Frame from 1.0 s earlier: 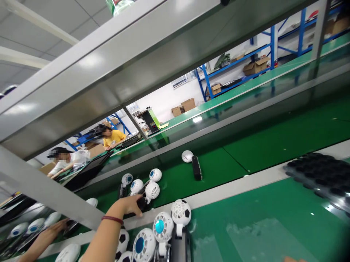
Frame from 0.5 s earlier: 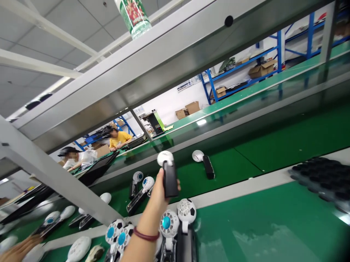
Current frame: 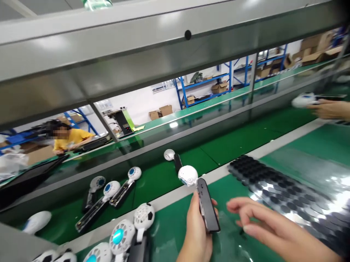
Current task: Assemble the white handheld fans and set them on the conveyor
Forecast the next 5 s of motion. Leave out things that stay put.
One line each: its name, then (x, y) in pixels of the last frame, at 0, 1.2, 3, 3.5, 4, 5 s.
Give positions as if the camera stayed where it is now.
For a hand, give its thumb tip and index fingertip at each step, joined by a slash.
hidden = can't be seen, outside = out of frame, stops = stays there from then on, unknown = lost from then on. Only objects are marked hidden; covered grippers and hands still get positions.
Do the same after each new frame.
white handheld fan with black handle: (201, 198) (210, 198) (225, 139) stops
white handheld fan with black handle: (126, 186) (126, 186) hidden (186, 150) (207, 207) (212, 210)
left hand: (196, 190)/(209, 196) (200, 200)/(204, 197) unknown

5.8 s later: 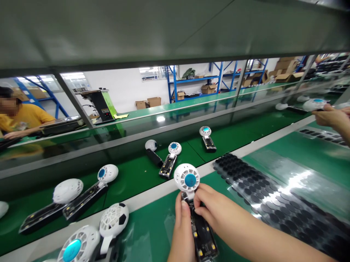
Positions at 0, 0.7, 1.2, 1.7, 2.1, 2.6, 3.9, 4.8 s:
white handheld fan with black handle: (196, 211) (206, 215) (210, 217) (202, 214) (199, 197) (172, 144) (218, 122) (218, 122)
white handheld fan with black handle: (171, 159) (171, 159) (171, 159) (171, 159) (199, 146) (205, 143) (185, 196) (186, 198)
left hand: (182, 197)/(185, 191) (202, 210)/(189, 195) (191, 208)/(194, 196) (184, 202)/(192, 195) (193, 205)/(183, 194) (169, 146)/(167, 144) (171, 175)/(190, 187) (176, 177)/(186, 177)
right hand: (202, 208)/(199, 212) (207, 204)/(204, 195) (211, 228)/(196, 202) (203, 197)/(193, 197) (194, 160)/(195, 153) (197, 151)/(201, 146) (204, 241)/(207, 251) (195, 193)/(194, 198)

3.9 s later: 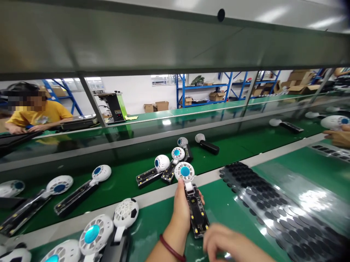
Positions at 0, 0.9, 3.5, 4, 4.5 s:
white handheld fan with black handle: (192, 198) (193, 196) (221, 137) stops
white handheld fan with black handle: (153, 170) (153, 170) (203, 184) (203, 194) (208, 194)
left hand: (179, 177)/(196, 191) (183, 179)/(193, 180) (203, 184)/(205, 187) (191, 189)/(204, 193) (200, 192)/(196, 188)
right hand: (209, 242)/(212, 251) (201, 196)/(201, 201) unknown

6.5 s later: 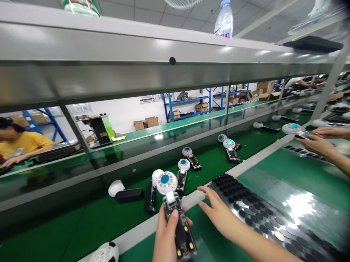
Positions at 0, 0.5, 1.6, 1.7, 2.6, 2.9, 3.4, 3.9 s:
white handheld fan with black handle: (175, 213) (102, 206) (132, 191) stops
white handheld fan with black handle: (183, 173) (189, 170) (187, 238) (188, 237) (192, 236) (192, 235) (193, 235) (161, 197)
white handheld fan with black handle: (153, 191) (153, 191) (153, 191) (153, 191) (153, 191) (153, 191) (153, 191) (201, 163)
left hand: (177, 205)/(173, 203) (104, 188)/(102, 187) (178, 216)/(187, 218) (178, 216)/(188, 218) (183, 218)/(186, 211) (183, 217)/(187, 211) (185, 218)/(186, 210) (163, 194)/(154, 187)
right hand: (202, 200)/(198, 188) (183, 182)/(185, 176) unknown

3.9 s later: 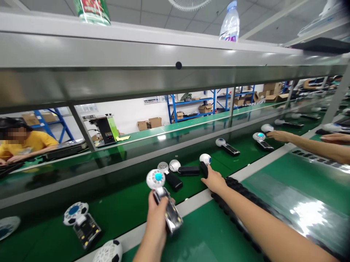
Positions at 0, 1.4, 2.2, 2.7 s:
white handheld fan with black handle: (164, 199) (158, 185) stops
white handheld fan with black handle: (205, 166) (197, 254) (198, 249) (200, 248)
left hand: (166, 195)/(157, 188) (183, 212)/(206, 229) (187, 214)/(203, 218) (188, 213)/(204, 219)
right hand: (203, 174)/(205, 169) outside (211, 248)/(212, 256) (213, 251)/(207, 245)

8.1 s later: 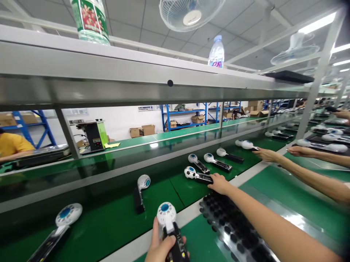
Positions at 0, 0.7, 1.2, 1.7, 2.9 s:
white handheld fan with black handle: (171, 231) (174, 172) (178, 182) stops
soccer-pattern handheld fan: (198, 175) (199, 184) outside outside outside
left hand: (175, 228)/(155, 217) (184, 174)/(177, 169) (164, 219)/(185, 238) (168, 223)/(186, 235) (172, 227)/(180, 227)
right hand: (209, 180)/(209, 176) (211, 202)/(215, 199) unknown

